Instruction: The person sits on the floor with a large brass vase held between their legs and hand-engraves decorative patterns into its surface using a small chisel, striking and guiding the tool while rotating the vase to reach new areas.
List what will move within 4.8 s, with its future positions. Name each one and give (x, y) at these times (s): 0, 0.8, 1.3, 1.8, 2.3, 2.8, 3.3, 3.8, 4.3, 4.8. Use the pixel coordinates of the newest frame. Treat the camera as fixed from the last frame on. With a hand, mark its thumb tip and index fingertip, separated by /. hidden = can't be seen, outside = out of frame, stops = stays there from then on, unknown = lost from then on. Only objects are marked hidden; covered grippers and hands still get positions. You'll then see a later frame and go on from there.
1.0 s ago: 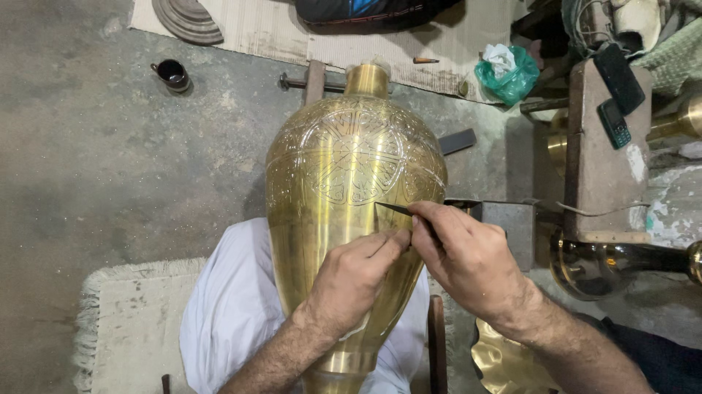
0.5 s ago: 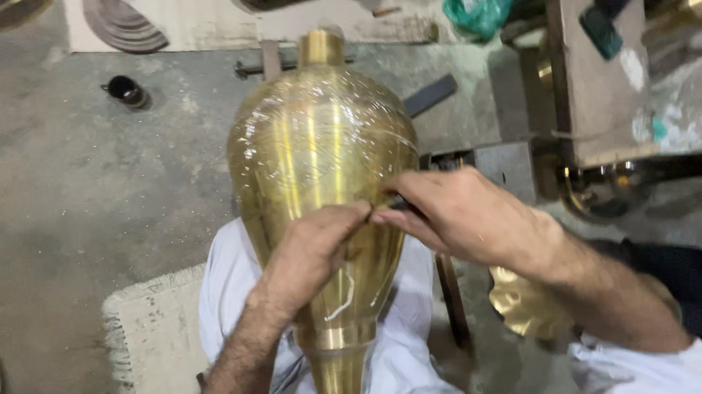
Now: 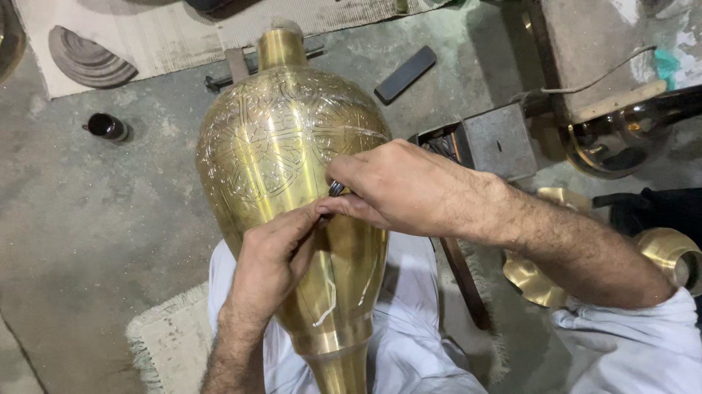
dark metal divider compass: (336, 190) (328, 202) (322, 194) (321, 193) (321, 192) (322, 191) (339, 198) (334, 188) (332, 189) (327, 201)
right hand: (326, 213)/(352, 187) (327, 235)/(316, 201) (328, 213)/(303, 181) (324, 214)/(305, 181) (322, 214)/(301, 183) (321, 215)/(299, 183) (329, 223)/(340, 187) (326, 213)/(346, 180) (325, 216)/(339, 181) (328, 230)/(305, 191)

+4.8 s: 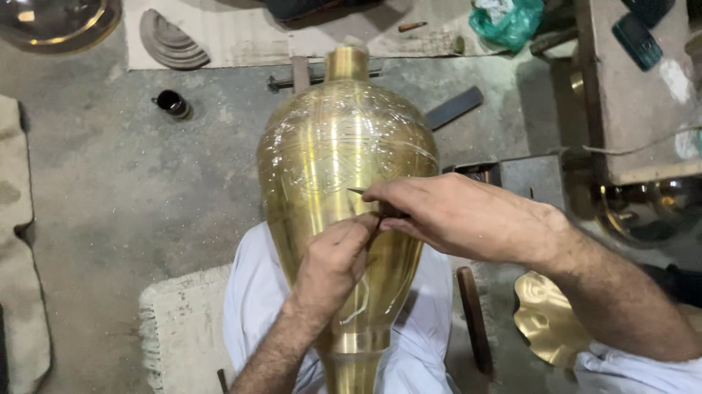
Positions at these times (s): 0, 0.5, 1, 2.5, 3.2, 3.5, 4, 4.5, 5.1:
dark metal divider compass: (383, 208) (386, 203) (401, 210) hidden hidden hidden (401, 209) (459, 196) (460, 212)
left hand: (366, 235)/(377, 218) (363, 237)/(376, 214) (363, 243)/(377, 215) (366, 236)/(373, 223) (366, 234)/(378, 215) (352, 220)/(372, 212) (375, 215)/(390, 201) (333, 247)/(339, 225) (389, 275)/(391, 247)
right hand: (386, 233)/(369, 195) (384, 229)/(369, 191) (387, 234)/(405, 201) (345, 246)/(334, 190) (425, 258)/(414, 236) (393, 257)/(377, 245) (423, 239)/(409, 213) (475, 181)/(465, 193) (476, 196)/(461, 198)

